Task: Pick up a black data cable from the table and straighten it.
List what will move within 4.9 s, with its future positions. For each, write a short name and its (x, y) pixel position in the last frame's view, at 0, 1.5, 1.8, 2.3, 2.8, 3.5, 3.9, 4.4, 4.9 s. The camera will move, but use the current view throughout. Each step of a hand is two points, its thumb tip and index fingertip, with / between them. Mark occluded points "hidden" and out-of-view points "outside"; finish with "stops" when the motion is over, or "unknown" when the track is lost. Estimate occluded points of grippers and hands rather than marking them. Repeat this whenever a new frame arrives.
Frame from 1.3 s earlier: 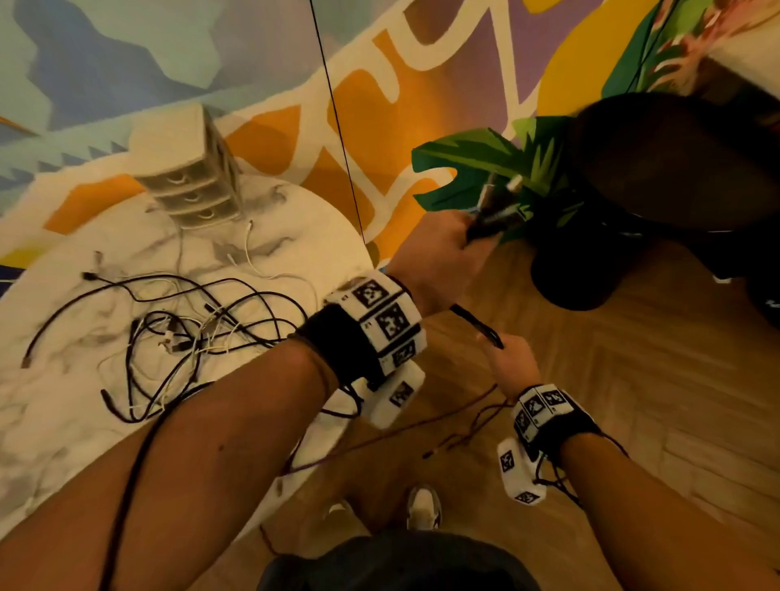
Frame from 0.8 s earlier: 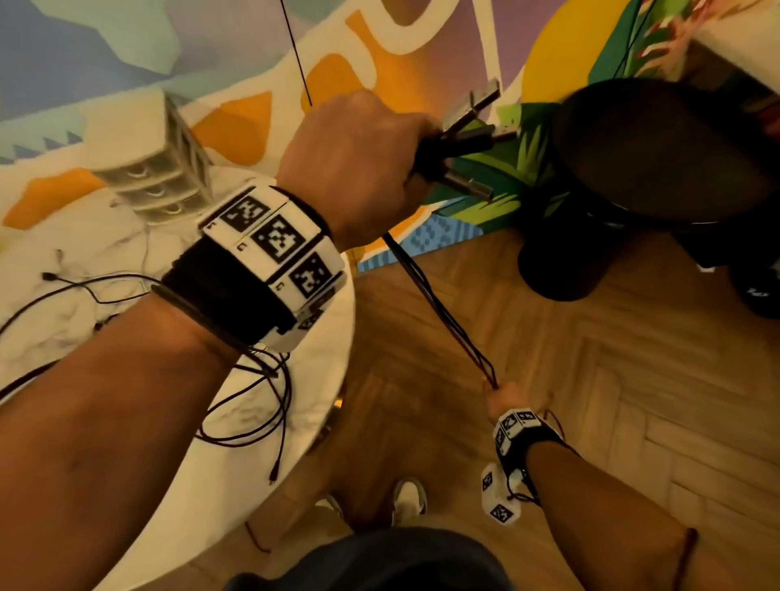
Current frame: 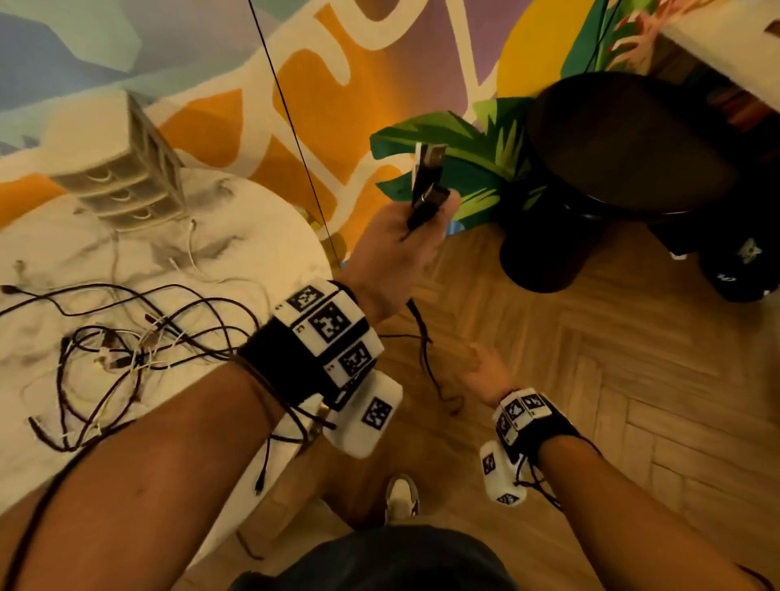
bundle of black data cables: (422, 225) (399, 379) (380, 315) (341, 343) (309, 387) (248, 356) (267, 435) (304, 354) (257, 418)
thin black data cable: (213, 323) (213, 323) (213, 323) (228, 362) (195, 377) (216, 361) (211, 385) (251, 346) (219, 380)
left hand: (455, 193)/(428, 245) (415, 294)/(407, 298) (328, 278)/(334, 286) (241, 484)/(258, 465) (269, 455)/(277, 447) (164, 399)/(164, 378) (128, 346)/(139, 335) (240, 481)/(258, 478) (193, 328)/(214, 333)
right hand: (451, 372)/(452, 354) (377, 310)/(377, 301) (344, 301)/(341, 347) (314, 333)/(315, 379) (279, 387)/(268, 429) (203, 336)/(209, 376) (242, 428)/(248, 448) (280, 343)/(262, 355) (217, 411)/(217, 435)

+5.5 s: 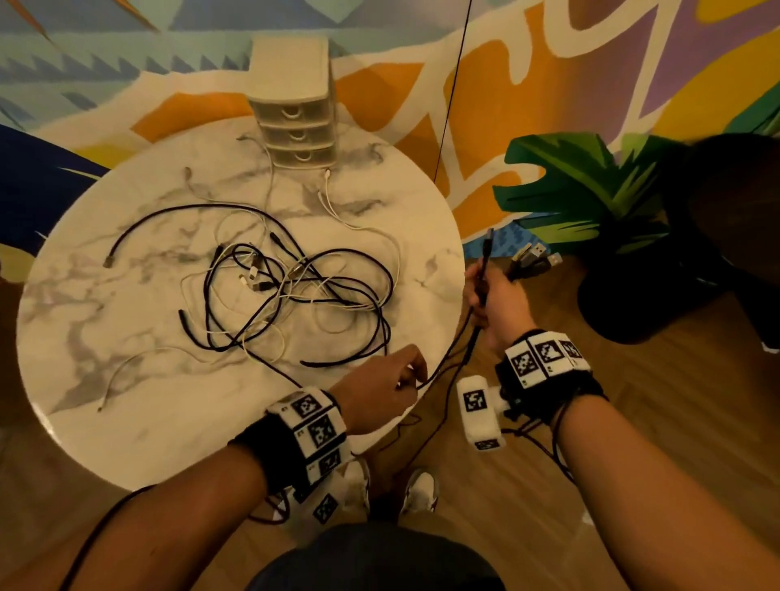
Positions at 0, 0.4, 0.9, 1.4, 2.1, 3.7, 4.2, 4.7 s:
bundle of black data cables: (512, 274) (498, 294) (518, 305) (500, 305) (517, 239) (575, 285) (531, 292) (492, 399)
thin black data cable: (448, 353) (475, 289) hidden hidden hidden hidden hidden hidden
left hand: (414, 386)/(423, 379) (465, 275)/(459, 281) (516, 283)/(510, 287) (541, 317)/(509, 297) (568, 241)/(540, 277) (613, 289)/(604, 311) (563, 283)/(584, 242) (537, 352)/(533, 338)
right hand: (485, 262)/(469, 275) (471, 284)/(463, 307) (463, 311)/(474, 321) (450, 318)/(447, 306) (493, 337)/(493, 350) (545, 322)/(557, 279) (502, 316)/(492, 311) (487, 343)/(486, 335)

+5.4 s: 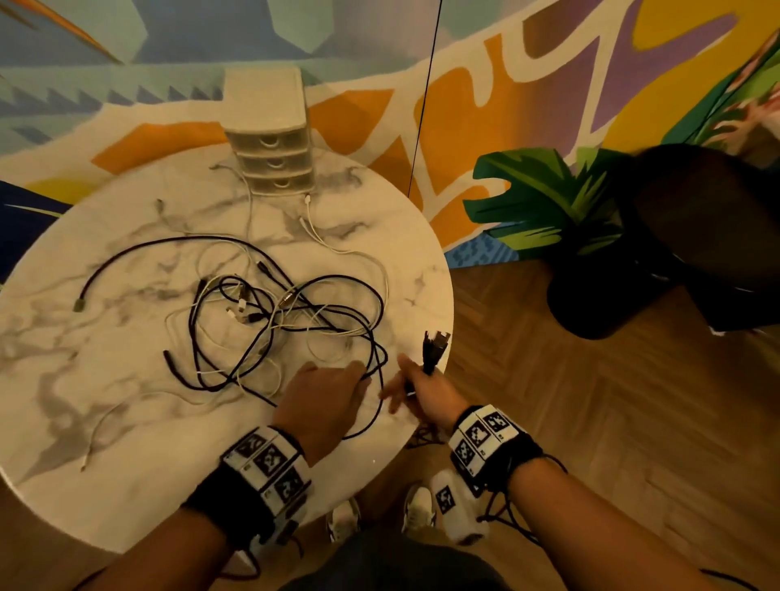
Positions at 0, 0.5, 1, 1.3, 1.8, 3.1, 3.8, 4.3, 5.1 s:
bundle of black data cables: (430, 358) (448, 333) (445, 351) (480, 359) (441, 342) (490, 349) (534, 382) (533, 383) (575, 343)
long black data cable: (366, 335) (377, 343) (378, 347) (373, 377) (407, 388) (441, 417) (435, 390) (484, 298) (422, 346)
tangle of white and black cables: (244, 317) (244, 317) (244, 317) (244, 317) (244, 317) (244, 317) (244, 317) (244, 317) (248, 341)
left hand: (368, 372)/(363, 374) (311, 424)/(316, 386) (376, 429)/(386, 379) (290, 386)/(291, 389) (361, 366)/(365, 360) (471, 325)/(473, 334) (334, 451)/(339, 468) (514, 346)/(505, 383) (331, 360)/(329, 351)
right hand: (401, 353)/(386, 396) (413, 325)/(413, 342) (412, 341)/(412, 355) (443, 346)/(445, 360) (434, 348)/(442, 373) (444, 358)/(457, 390) (596, 296)/(608, 329) (475, 378)/(486, 417) (519, 326)/(525, 354)

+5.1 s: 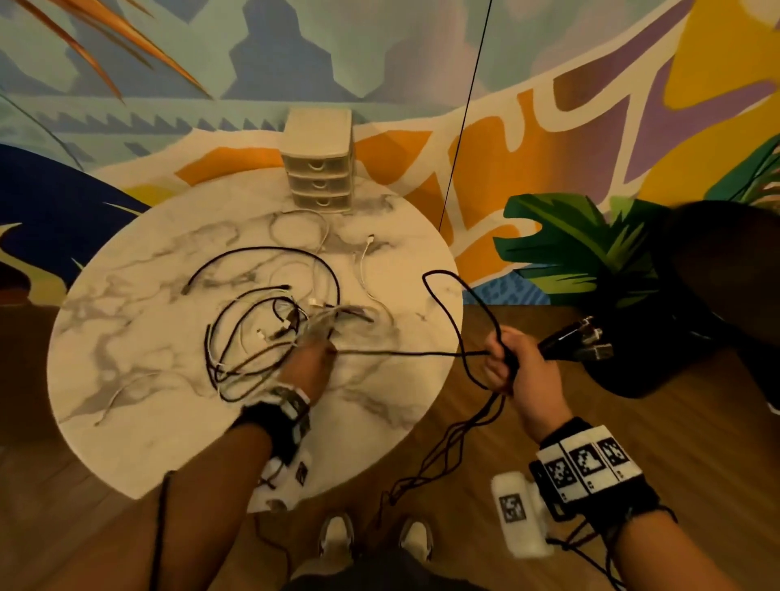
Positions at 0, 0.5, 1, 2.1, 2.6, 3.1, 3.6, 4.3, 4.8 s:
bundle of black data cables: (548, 350) (537, 370) (403, 323) (468, 267) (361, 325) (389, 337) (387, 319) (518, 324) (381, 310)
long black data cable: (420, 353) (411, 311) (370, 351) (396, 292) (366, 282) (345, 312) (374, 378) (391, 328) (347, 338)
tangle of white and black cables: (268, 329) (255, 304) (306, 335) (265, 293) (265, 293) (265, 293) (265, 293) (256, 303) (278, 310)
left hand: (336, 353)/(336, 347) (301, 312)/(309, 317) (363, 367)/(369, 359) (366, 326)/(372, 319) (333, 321)/(334, 333) (354, 362)/(360, 357) (357, 367)/(348, 376) (292, 304)/(286, 319) (346, 353)/(338, 358)
right hand: (500, 332)/(500, 354) (569, 309)/(538, 309) (381, 325)/(371, 356) (441, 257)/(434, 293) (340, 325)/(340, 347) (361, 347)/(375, 357) (372, 325)/(386, 350) (498, 315)/(483, 348) (359, 313)/(339, 331)

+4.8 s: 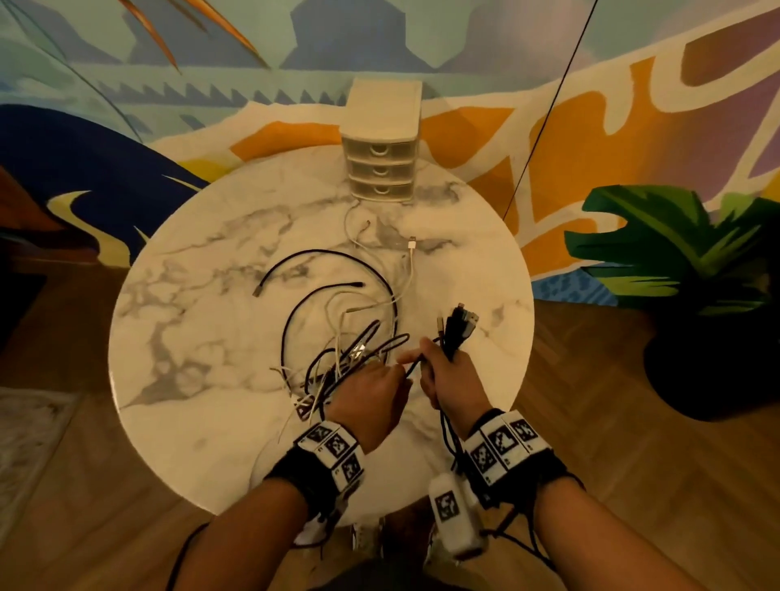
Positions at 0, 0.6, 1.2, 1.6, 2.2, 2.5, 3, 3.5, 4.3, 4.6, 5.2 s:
bundle of black data cables: (451, 339) (562, 314) (588, 322) (653, 338) (575, 349) (463, 341) (547, 326) (484, 353) (501, 331) (477, 330) (413, 379)
long black data cable: (408, 366) (418, 323) (444, 349) (461, 332) (445, 353) (415, 379) (400, 320) (416, 330) (411, 330) (407, 341) (402, 300)
tangle of white and black cables: (341, 347) (311, 331) (330, 337) (320, 323) (346, 332) (362, 344) (335, 315) (341, 320) (349, 326) (357, 334) (364, 346)
left hand: (405, 381)/(396, 384) (304, 332)/(305, 321) (361, 371)/(363, 370) (326, 345)/(333, 352) (344, 294)/(351, 301) (406, 394)/(404, 403) (324, 316)/(327, 312) (339, 335)/(342, 331) (353, 354)/(342, 358) (393, 357)/(380, 352) (363, 344)/(376, 350)
right hand: (425, 339)/(401, 358) (535, 296)/(494, 311) (550, 303)/(526, 333) (628, 310)/(584, 316) (541, 331)/(526, 358) (434, 335)/(404, 360) (509, 299)/(465, 330) (453, 333)/(414, 342) (468, 322)/(434, 327) (442, 327)/(412, 340) (395, 382)/(392, 399)

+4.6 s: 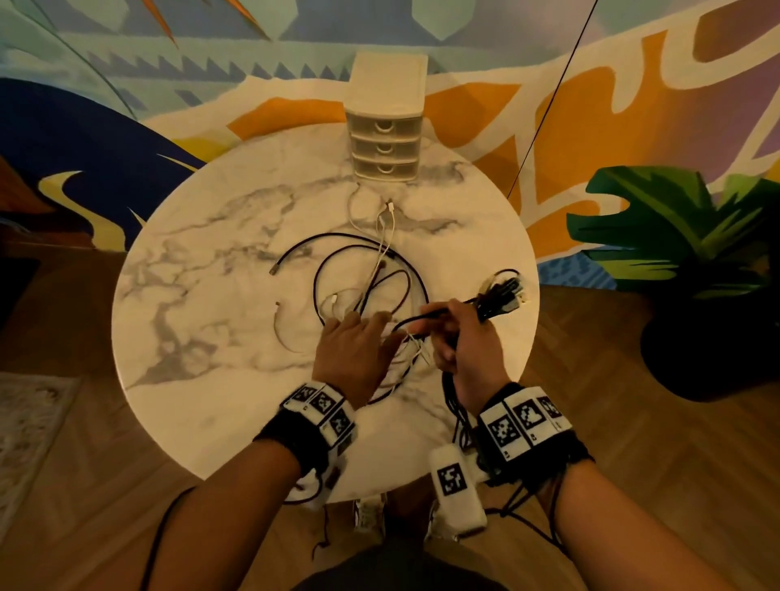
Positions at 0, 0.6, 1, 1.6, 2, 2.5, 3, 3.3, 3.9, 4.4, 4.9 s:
bundle of black data cables: (487, 305) (420, 356) (456, 332) (563, 351) (719, 484) outside outside outside (727, 375) (749, 406) (678, 331)
long black data cable: (417, 317) (409, 278) (402, 298) (429, 358) (629, 365) (745, 560) outside hidden hidden hidden hidden
tangle of white and black cables: (366, 311) (371, 324) (376, 342) stops
left hand: (403, 333)/(388, 329) (370, 321)/(384, 328) (322, 331)/(328, 326) (421, 279)/(390, 318) (777, 161)/(722, 232) (731, 473)/(734, 432) outside outside (771, 382)/(725, 366) outside/(707, 420) (725, 328)/(702, 347)
right hand: (452, 303)/(422, 315) (403, 359)/(399, 376) (433, 332)/(432, 354) (539, 348)/(527, 377) (698, 472)/(677, 502) outside outside (648, 424)/(674, 462) (696, 440)/(703, 479) (713, 414)/(724, 429) (668, 457)/(693, 421)

